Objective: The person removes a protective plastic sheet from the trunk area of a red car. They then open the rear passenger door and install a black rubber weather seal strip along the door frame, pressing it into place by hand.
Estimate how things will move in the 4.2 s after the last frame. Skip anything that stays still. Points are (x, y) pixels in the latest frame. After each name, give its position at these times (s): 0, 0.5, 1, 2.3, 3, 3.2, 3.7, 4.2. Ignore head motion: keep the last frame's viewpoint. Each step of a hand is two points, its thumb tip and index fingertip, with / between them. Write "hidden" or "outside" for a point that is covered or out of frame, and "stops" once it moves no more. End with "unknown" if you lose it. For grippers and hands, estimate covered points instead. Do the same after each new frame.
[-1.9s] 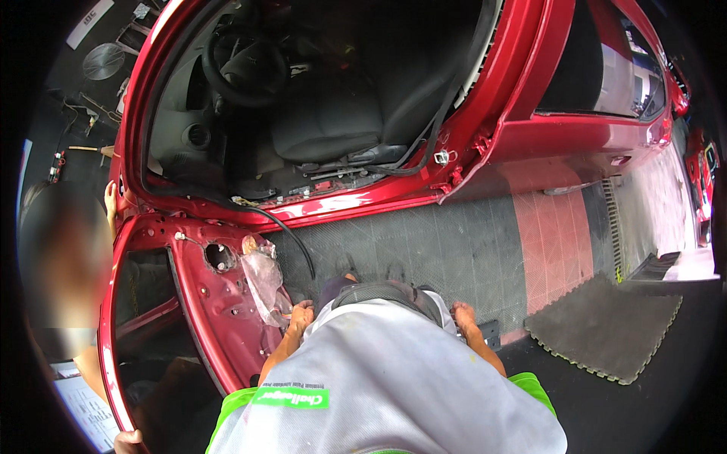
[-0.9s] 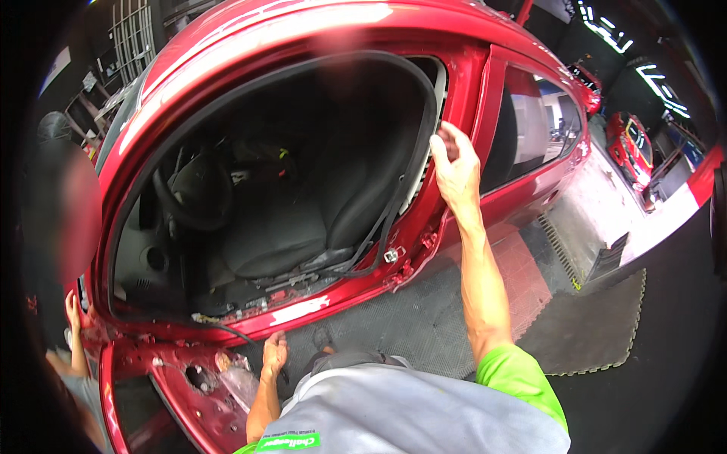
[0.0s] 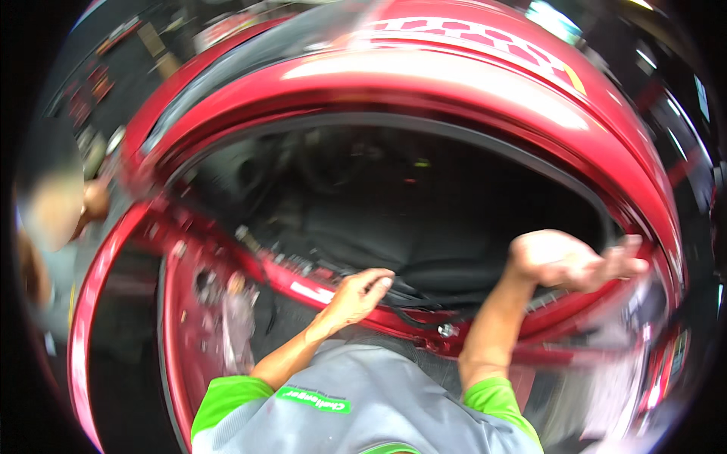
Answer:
black rubber weather seal strip: (500, 145) (500, 145) (500, 145) (500, 145) (637, 239) (639, 235) (638, 231) (645, 235)
left hand: (387, 282)/(389, 273) (323, 320)/(318, 312) (276, 386)/(270, 386) (461, 349)/(472, 317) (474, 362)/(500, 335) (489, 359)/(517, 328) (525, 347)/(554, 316) (558, 324)/(575, 303)
right hand: (569, 252)/(626, 241) (581, 220)/(599, 204) (550, 297)/(555, 289) (610, 298)/(642, 293) (638, 268)/(656, 267) (642, 262)/(661, 262) (642, 269)/(661, 266) (641, 268)/(656, 277)

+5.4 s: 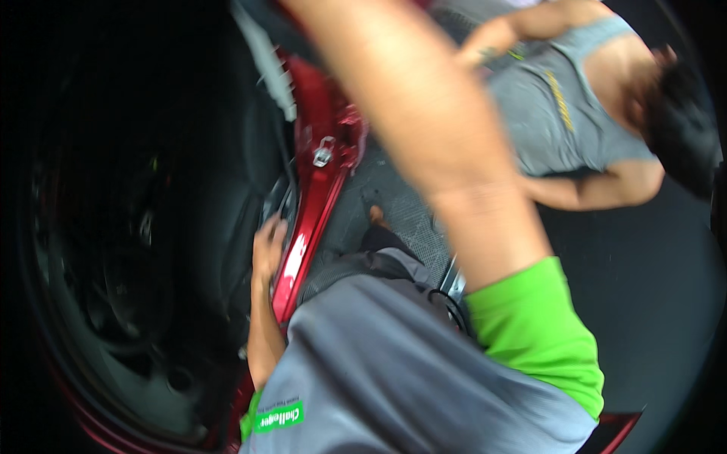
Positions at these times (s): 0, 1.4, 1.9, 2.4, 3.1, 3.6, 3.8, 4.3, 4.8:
black rubber weather seal strip: (278, 28) outside outside outside outside outside outside outside outside
left hand: (283, 225)/(279, 217) (597, 56)/(591, 50) (597, 57)/(591, 51) (595, 57)/(589, 52) (592, 57)/(585, 52) (567, 63)/(560, 60) (465, 97)/(460, 97) (296, 205)/(292, 209) (271, 232)/(271, 238)
right hand: outside (513, 171)/(503, 169) (507, 173)/(504, 167) (506, 174)/(503, 168) (508, 173)/(501, 170) (498, 182)/(498, 175) (494, 181)/(496, 174) (493, 183)/(495, 175) (489, 179)/(487, 178)

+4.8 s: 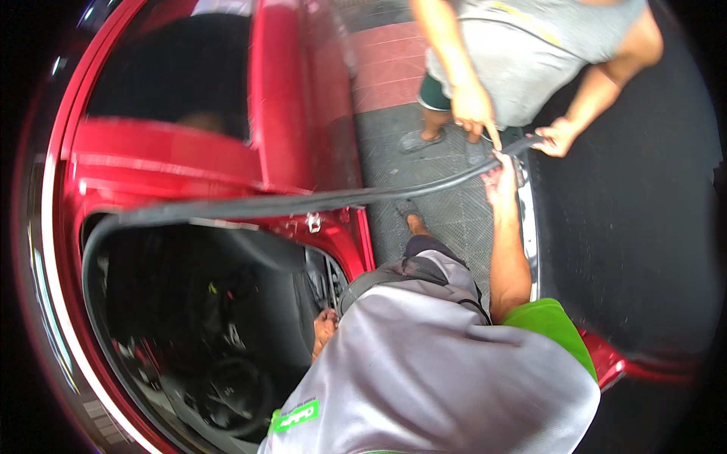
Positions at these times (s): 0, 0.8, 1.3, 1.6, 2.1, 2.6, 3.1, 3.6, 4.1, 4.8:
black rubber weather seal strip: (119, 219) (234, 105) (146, 72) (138, 79) (120, 149) (96, 249) (105, 285) (147, 352) (275, 400) (385, 376)
left hand: (331, 309)/(335, 312) (385, 333)/(386, 332) (398, 336)/(402, 334) (399, 328)/(402, 326) (415, 325)/(417, 323) (428, 323)/(428, 321) (180, 380)/(179, 347) (152, 340)/(161, 339) (357, 332)/(354, 333) (414, 326)/(416, 349)
right hand: (497, 153)/(495, 151) (449, 153)/(446, 153) (443, 128)/(431, 147) (456, 117)/(441, 140) (443, 121)/(452, 155) (294, 194)/(275, 148) (371, 223)/(379, 202) (396, 203)/(395, 181) (302, 381)/(291, 363) (411, 343)/(404, 326)

